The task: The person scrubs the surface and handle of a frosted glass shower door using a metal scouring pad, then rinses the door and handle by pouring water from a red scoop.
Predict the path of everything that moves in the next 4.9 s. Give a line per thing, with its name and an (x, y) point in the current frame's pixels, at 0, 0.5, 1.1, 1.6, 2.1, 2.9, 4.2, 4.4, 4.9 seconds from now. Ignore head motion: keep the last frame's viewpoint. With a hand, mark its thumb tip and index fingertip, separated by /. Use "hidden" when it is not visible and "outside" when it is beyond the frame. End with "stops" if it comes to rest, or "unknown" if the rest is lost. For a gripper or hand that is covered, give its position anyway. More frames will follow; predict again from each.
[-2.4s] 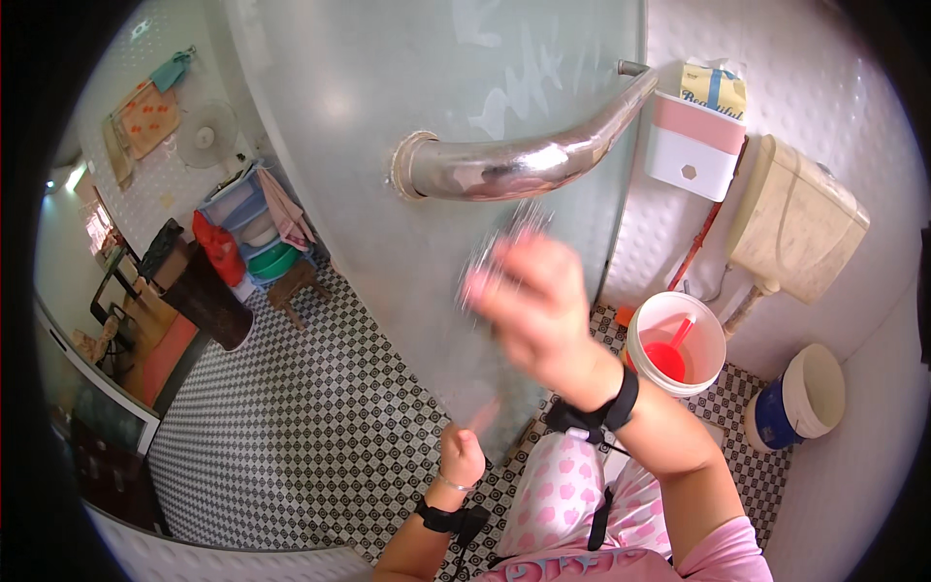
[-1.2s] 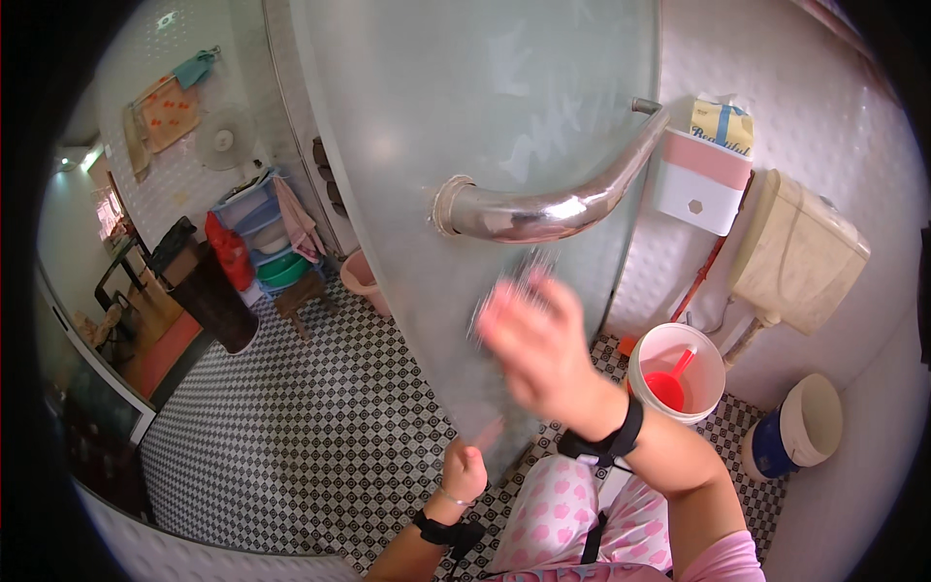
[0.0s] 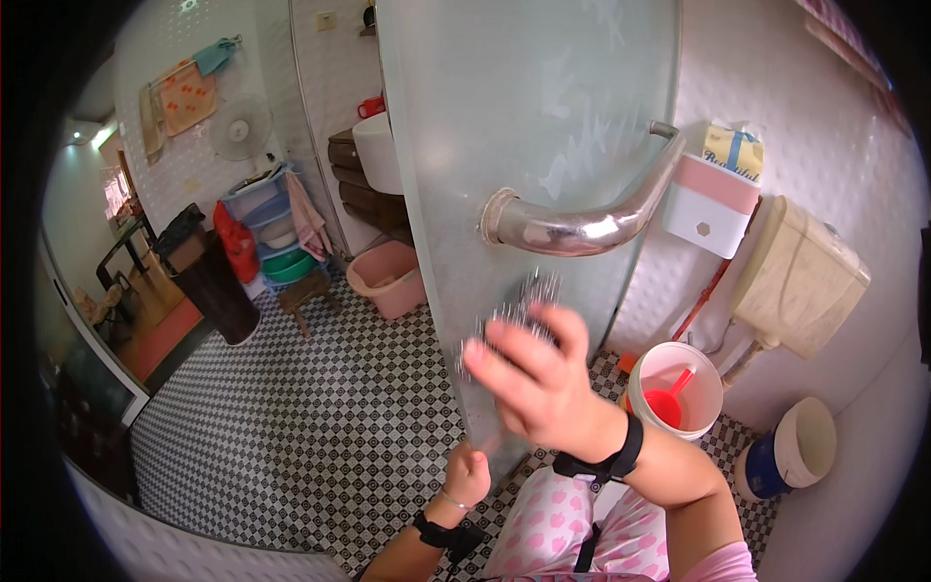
steel wool scouring pad: (516, 320) (503, 292) (514, 352) (513, 330) (506, 311) (511, 312) (558, 168) (564, 200) (564, 191)
frosted glass door with chrome handle: (538, 262) (542, 259) (541, 264) (530, 263) (521, 265) (529, 264) (489, 269) (482, 272) (472, 275)
right hand: (497, 379)/(465, 353) (493, 340)/(464, 306) (490, 394)/(469, 373) (489, 376)/(468, 345) (486, 358)/(465, 305) (480, 352)/(482, 276) (529, 246)/(506, 183) (535, 272)/(509, 217) (541, 267)/(531, 208)

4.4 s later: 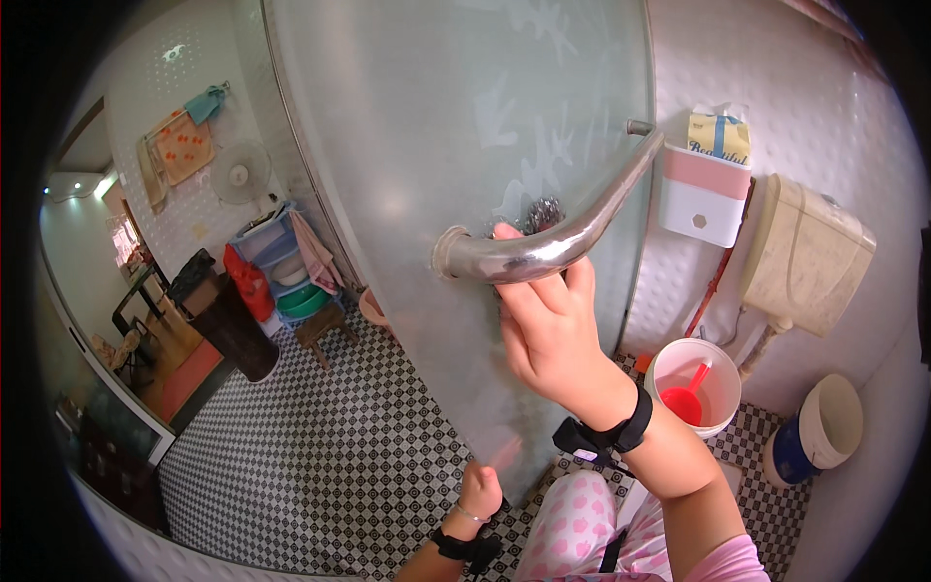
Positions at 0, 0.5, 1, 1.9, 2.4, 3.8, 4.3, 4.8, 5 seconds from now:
steel wool scouring pad: (532, 223) (535, 213) (570, 274) (597, 232) (615, 223) (568, 322) (579, 358) stops
frosted glass door with chrome handle: (483, 294) (477, 298) (483, 301) (491, 298) (489, 279) (522, 259) (562, 282) stops
left hand: (487, 467)/(508, 448) (487, 467)/(509, 446) (488, 460)/(511, 450) (486, 456)/(506, 440) (488, 462)/(464, 441) (547, 426)/(541, 395) (531, 426)/(528, 397) (517, 435)/(519, 408) (509, 443)/(511, 417)
right hand: (515, 294)/(479, 247) (523, 288)/(503, 235) (547, 312)/(555, 260) (576, 269)/(589, 225) (597, 245)/(609, 208) (557, 344)/(569, 308) (572, 368)/(583, 343) (567, 369)/(582, 339) (572, 363)/(593, 332)

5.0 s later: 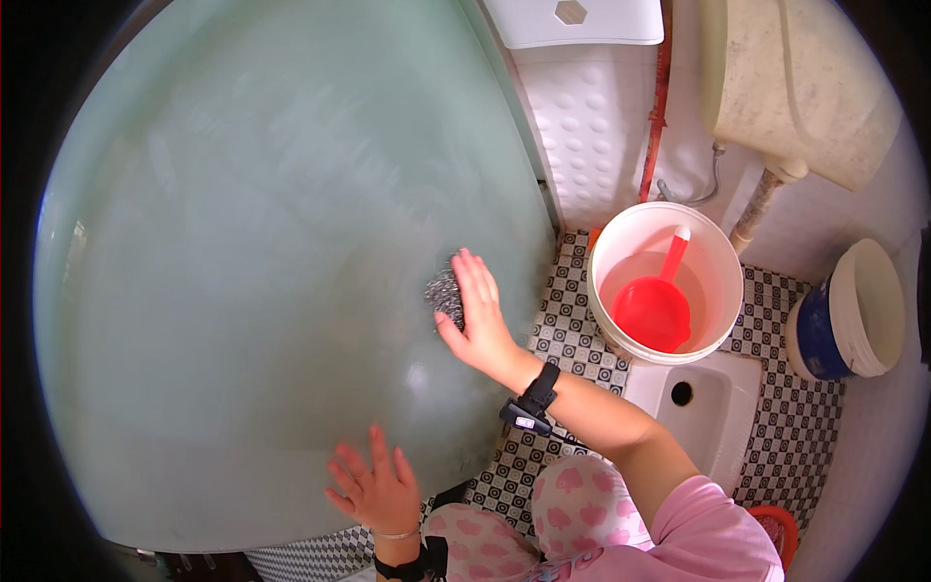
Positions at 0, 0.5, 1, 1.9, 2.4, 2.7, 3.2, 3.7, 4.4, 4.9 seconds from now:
steel wool scouring pad: (448, 295) (434, 353) (505, 311) (503, 322) (467, 335) (500, 328) (467, 315) (495, 277) (488, 330) (479, 329)
left hand: (390, 452)/(371, 427) (461, 400)/(428, 364) (428, 432)/(385, 405) (458, 415)/(433, 384) (456, 416)/(428, 387) (461, 416)/(432, 386) (460, 420)/(434, 389) (468, 422)/(443, 389) (476, 420)/(448, 390) (478, 425)/(453, 394)
right hand: (440, 316)/(453, 261) (443, 367)/(428, 317) (495, 326)/(507, 286) (499, 336)/(504, 301) (478, 347)/(477, 312) (500, 337)/(506, 305) (475, 327)/(471, 289) (499, 285)/(500, 252) (488, 344)/(490, 309) (482, 339)/(482, 305)

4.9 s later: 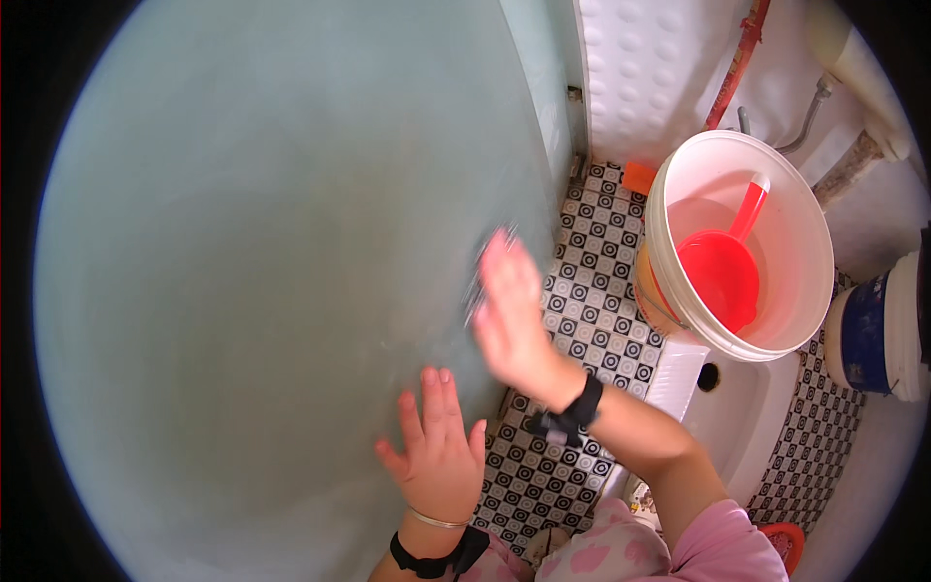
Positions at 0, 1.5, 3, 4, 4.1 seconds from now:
steel wool scouring pad: (486, 274) (499, 140) (482, 120) outside outside
left hand: (474, 421)/(440, 376) (485, 425)/(452, 375) (503, 425)/(473, 372) stops
right hand: (489, 290)/(494, 235) (498, 177)/(506, 107) (478, 156)/(472, 86) (461, 6)/outside (461, 11)/outside

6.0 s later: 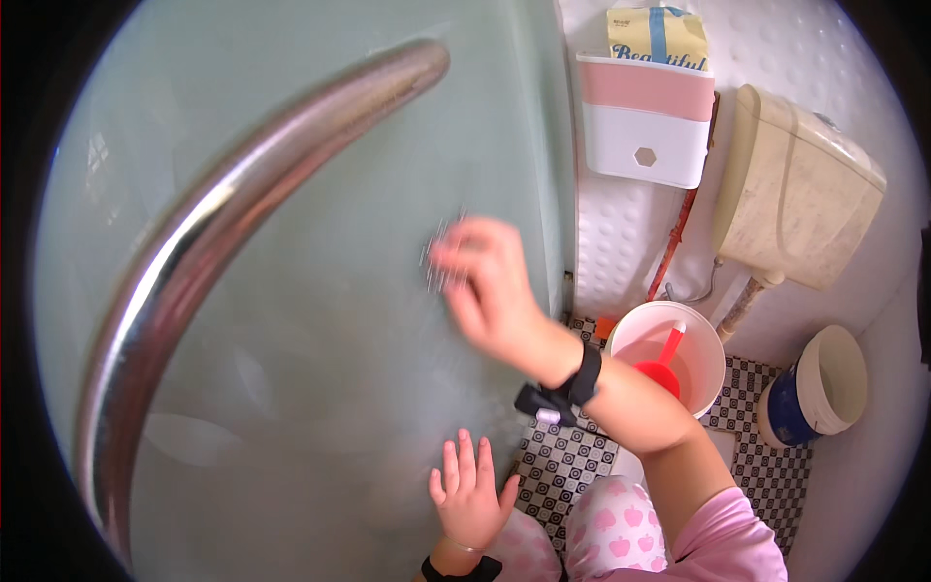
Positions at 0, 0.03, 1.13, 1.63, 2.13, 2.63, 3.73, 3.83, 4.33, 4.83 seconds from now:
steel wool scouring pad: (441, 255) (452, 217) (453, 257) (413, 283) (371, 298) (440, 172) (401, 211) (466, 126) (471, 115) (400, 168)
left hand: (510, 478)/(480, 443) (508, 479)/(478, 444) (479, 474)/(446, 435) (476, 470)/(446, 434) unknown
right hand: (449, 279)/(438, 251) (458, 246)/(453, 215) (457, 288)/(460, 231) (425, 312)/(410, 250) (406, 303)/(368, 252) (450, 207)/(443, 142) (428, 240)/(396, 179) (461, 177)/(451, 116) (469, 152)/(463, 103) (420, 192)/(389, 136)

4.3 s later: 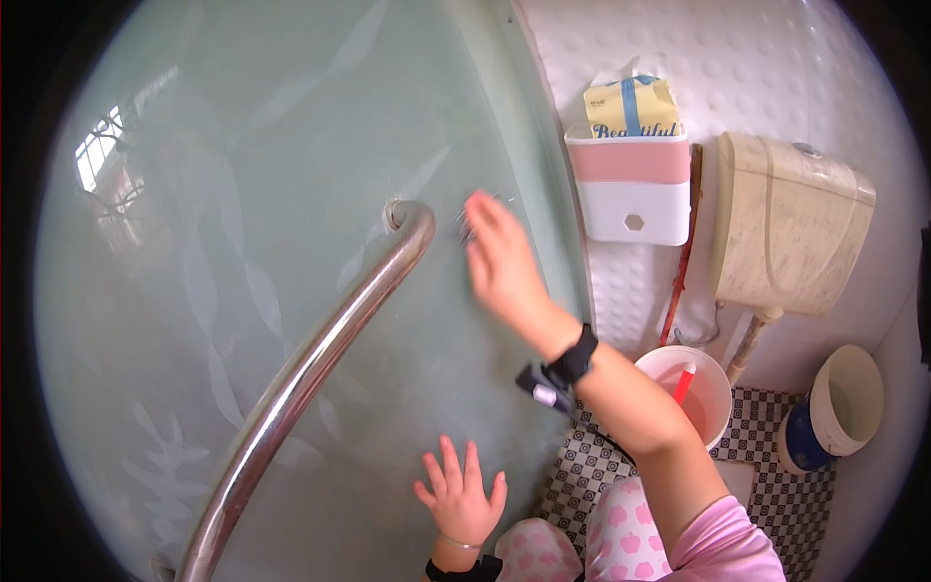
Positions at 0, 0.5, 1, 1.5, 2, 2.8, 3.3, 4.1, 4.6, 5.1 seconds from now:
steel wool scouring pad: (474, 221) (422, 274) (444, 226) (434, 214) (443, 282) (406, 313) (402, 325) (442, 313) (519, 260) (517, 267)
right hand: (475, 251)/(467, 213) (439, 288)/(412, 252) (451, 264)/(432, 222) (443, 253)/(421, 209) (454, 303)/(427, 264) (426, 334)/(391, 300) (428, 360)/(389, 322) (457, 336)/(437, 289) (514, 271)/(520, 235) (510, 275)/(519, 239)

